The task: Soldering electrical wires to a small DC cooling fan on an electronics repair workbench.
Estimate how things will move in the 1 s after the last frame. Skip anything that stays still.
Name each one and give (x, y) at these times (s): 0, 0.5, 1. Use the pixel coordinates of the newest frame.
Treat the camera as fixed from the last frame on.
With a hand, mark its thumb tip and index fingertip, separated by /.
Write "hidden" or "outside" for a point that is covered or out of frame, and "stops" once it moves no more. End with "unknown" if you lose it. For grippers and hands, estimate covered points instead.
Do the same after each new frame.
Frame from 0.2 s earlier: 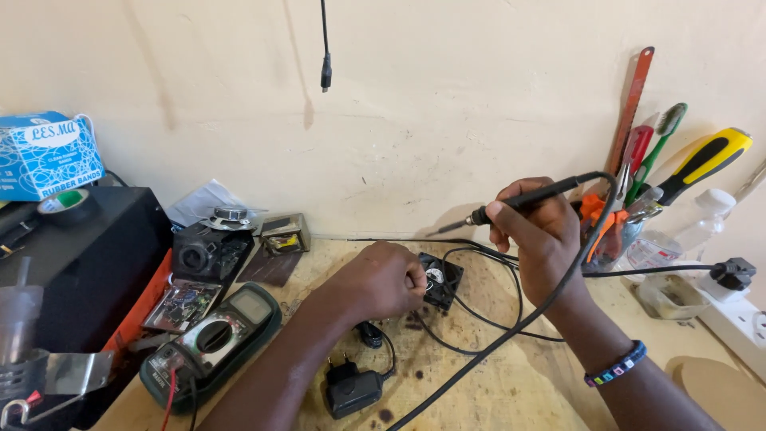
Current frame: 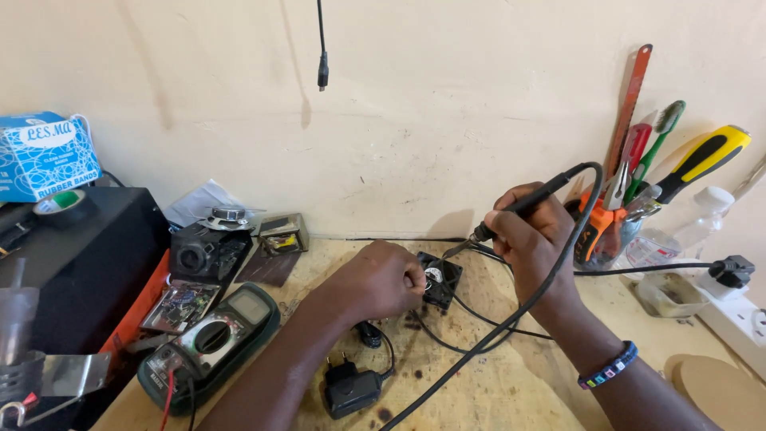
black corded soldering iron: (504, 218) (493, 227) (491, 228)
right hand: (491, 216)/(497, 212) (476, 229)/(478, 225) (472, 228)/(474, 227)

